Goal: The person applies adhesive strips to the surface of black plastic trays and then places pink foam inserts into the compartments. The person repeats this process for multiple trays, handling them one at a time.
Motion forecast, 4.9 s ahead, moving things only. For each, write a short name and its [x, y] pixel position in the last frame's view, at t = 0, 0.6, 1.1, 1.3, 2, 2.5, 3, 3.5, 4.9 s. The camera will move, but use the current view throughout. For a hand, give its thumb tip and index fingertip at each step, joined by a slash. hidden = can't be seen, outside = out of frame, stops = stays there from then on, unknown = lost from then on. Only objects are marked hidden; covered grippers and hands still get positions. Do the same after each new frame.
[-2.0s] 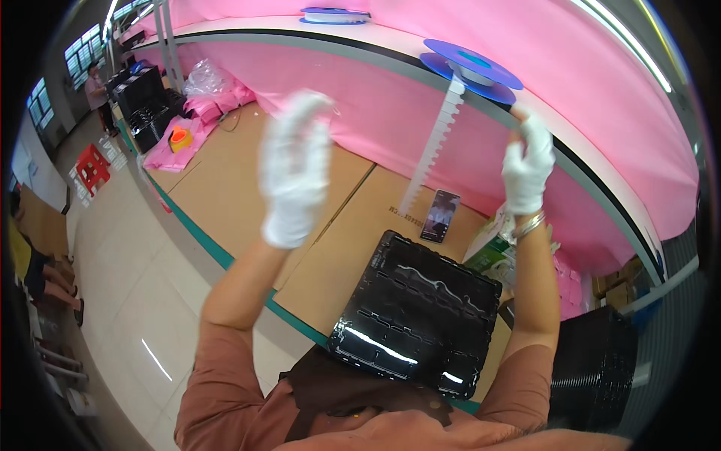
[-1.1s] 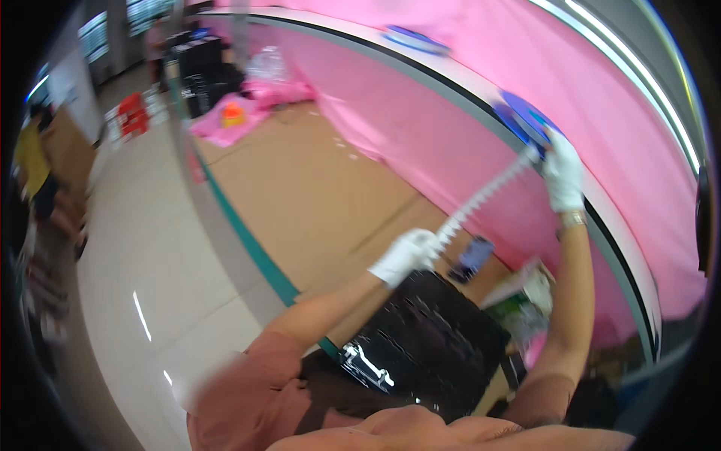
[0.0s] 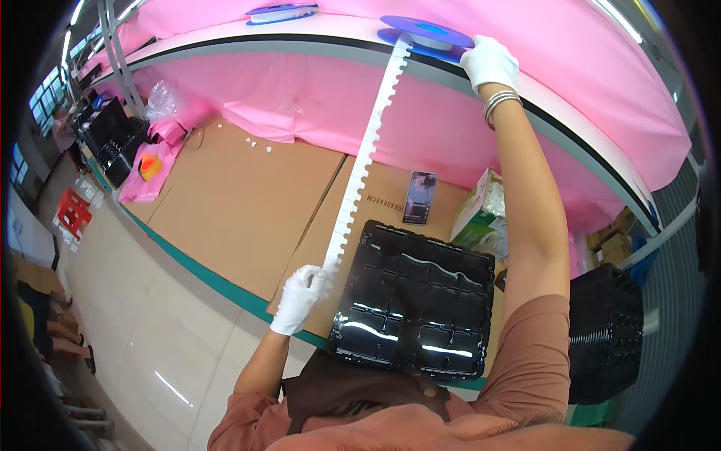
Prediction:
blue tape reel: [426, 37] [418, 50] stops
white adhesive tab strip: [364, 158] [336, 174] [347, 189] [350, 196] [355, 166] [355, 166] [355, 166] [355, 166] [341, 177]
small white adhesive tab: hidden hidden hidden [397, 297] [386, 315] [383, 324] [386, 242] [384, 245] [380, 244]
left hand: [324, 273]/[330, 278] [322, 289]/[327, 291] [352, 281]/[356, 276] [341, 292]/[335, 282] [377, 327]/[381, 328] [372, 325]/[373, 327] [333, 308]/[321, 289] [330, 306]/[323, 294] [366, 268]/[364, 263]
right hand: [466, 50]/[474, 52] [429, 169]/[424, 154] [394, 281]/[386, 283] [398, 286]/[402, 283] [389, 312]/[390, 303] [390, 330]/[390, 328] [390, 244]/[392, 242] [382, 243]/[395, 236] [365, 291]/[368, 286]

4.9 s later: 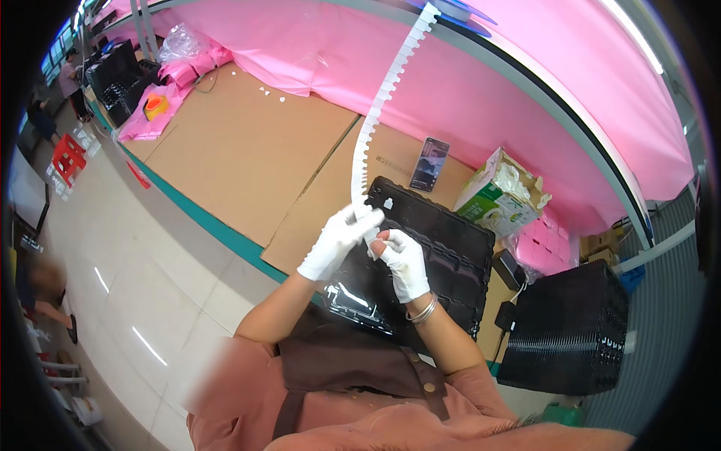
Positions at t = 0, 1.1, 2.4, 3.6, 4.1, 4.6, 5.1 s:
white adhesive tab strip: [373, 116] [343, 152] [367, 155] [389, 150] [385, 158] [366, 168] [401, 175]
left hand: [378, 218]/[375, 214] [345, 229]/[350, 233] [381, 236]/[373, 230] [395, 248]/[399, 251] [399, 251]/[400, 257] [363, 238]/[365, 244] [402, 249]/[395, 255]
right hand: [373, 244]/[375, 240] [362, 286]/[372, 275] [474, 240]/[475, 244] [418, 263]/[419, 253] [411, 275]/[416, 275] [478, 307]/[479, 304] [541, 187]/[541, 181]

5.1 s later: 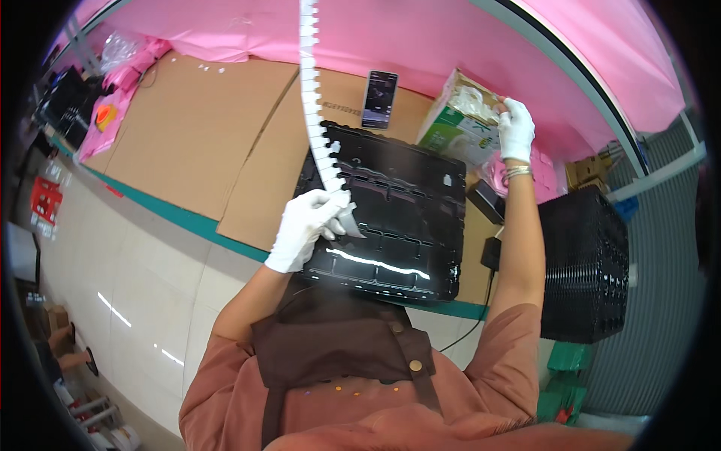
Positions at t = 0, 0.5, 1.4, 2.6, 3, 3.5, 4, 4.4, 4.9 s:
white adhesive tab strip: [312, 113] [305, 107] [284, 115] [280, 101] [273, 91] [249, 88] [247, 90] [247, 108] [232, 130]
small white adhesive tab: hidden [360, 210] [435, 267] [436, 274] stops
left hand: [345, 197]/[343, 205] [354, 195]/[351, 205] [309, 194]/[307, 200] [305, 199]/[306, 204] [299, 199]/[300, 206] [267, 198]/[273, 205] [263, 199]/[269, 205] [266, 198]/[273, 202] [255, 204]/[261, 211]
right hand: [506, 107]/[504, 101] [363, 214]/[375, 208] [441, 266]/[444, 264] [449, 186]/[451, 184] [506, 109]/[504, 108] [346, 144]/[345, 144] [350, 157]/[357, 152] [489, 104]/[486, 100] [325, 237]/[325, 235]

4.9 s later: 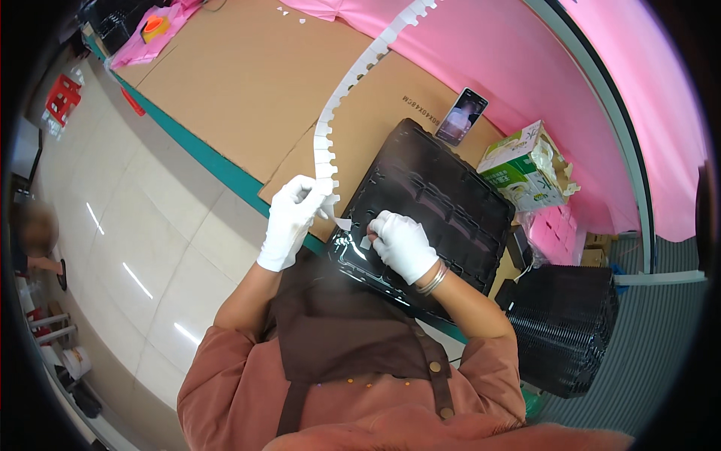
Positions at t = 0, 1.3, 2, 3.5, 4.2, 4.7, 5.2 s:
white adhesive tab strip: [337, 98] [405, 56] [520, 98] stops
pink foam insert sheet: hidden [553, 226] [560, 222] [434, 231] [436, 233] [428, 233] [430, 233]
left hand: [325, 184]/[325, 192] [302, 166]/[294, 159] [512, 217]/[502, 216] [420, 228]/[425, 172] [389, 205]/[383, 173] [379, 210]/[375, 173] [381, 218]/[378, 178]
right hand: [376, 237]/[376, 235] [527, 230]/[535, 228] [579, 241]/[580, 240] [473, 241]/[482, 237] [493, 248]/[490, 248] [469, 258]/[478, 250] [471, 261]/[486, 246]

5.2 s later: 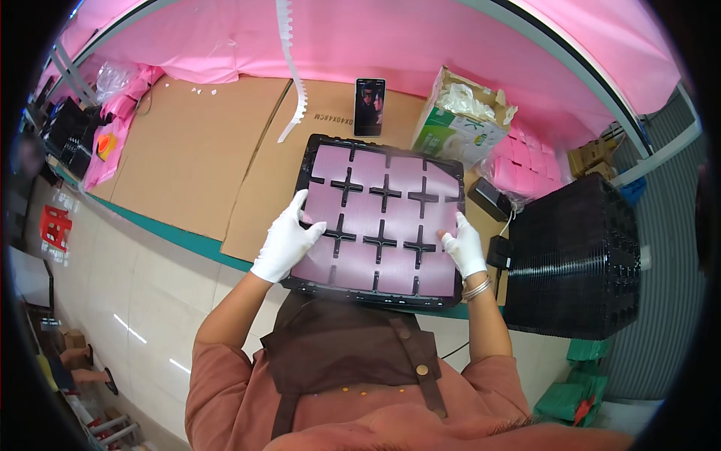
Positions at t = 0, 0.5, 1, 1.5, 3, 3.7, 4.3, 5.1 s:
black plastic tray: [381, 221] [381, 221] [381, 221] [381, 221] [381, 221] [381, 221] [375, 204] [199, 177]
pink foam insert sheet: [381, 221] [380, 221] [381, 220] [381, 220] [381, 218] [381, 218] [375, 205] [199, 177]
left hand: [319, 225]/[304, 192] [318, 228]/[303, 198] [319, 226]/[303, 197] [311, 225]/[295, 197] [335, 214]/[327, 217] [332, 256]/[330, 244] [292, 243]/[274, 224] [174, 221]/[157, 222]
right hand: [439, 231]/[452, 210] [437, 224]/[450, 208] [432, 197]/[441, 173] [470, 202]/[481, 189] [442, 224]/[435, 233] [433, 260]/[433, 256] [484, 249]/[473, 248] [440, 244]/[438, 236]

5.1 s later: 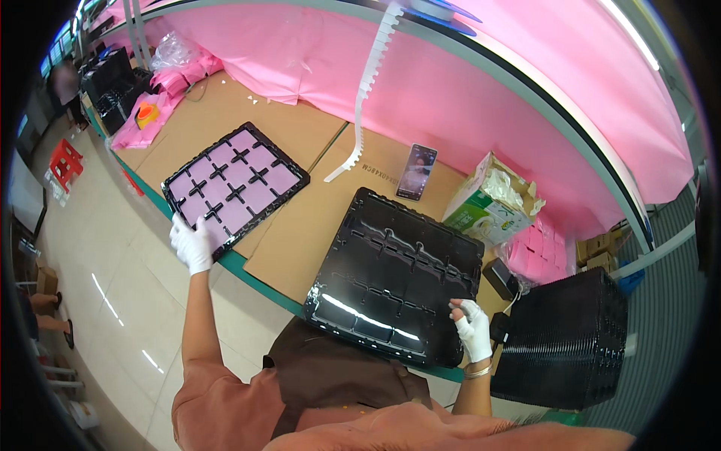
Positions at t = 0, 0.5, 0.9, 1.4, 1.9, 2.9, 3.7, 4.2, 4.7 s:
white adhesive tab strip: [363, 92] [371, 81] [329, 109] [322, 128] [313, 142] [295, 143] [295, 155] [281, 176] [302, 170]
small white adhesive tab: hidden hidden hidden hidden [358, 245] [369, 216] [362, 217] stops
small white adhesive tab: hidden hidden hidden hidden hidden hidden [344, 257] [334, 301] [333, 300]
left hand: [198, 221]/[180, 215] [354, 165]/[351, 143] [338, 181]/[336, 180] [352, 227]/[352, 230] [342, 223]/[341, 236] [321, 221]/[322, 230] [325, 214]/[328, 224] [312, 219]/[316, 228] [333, 231]/[337, 239]
right hand: [454, 310]/[453, 303] [427, 324]/[427, 315] [415, 270]/[414, 260] [355, 245]/[356, 244] [358, 254]/[363, 250] [369, 216]/[382, 207] [356, 262]/[362, 259] [339, 298]/[349, 290] [352, 259]/[360, 250]

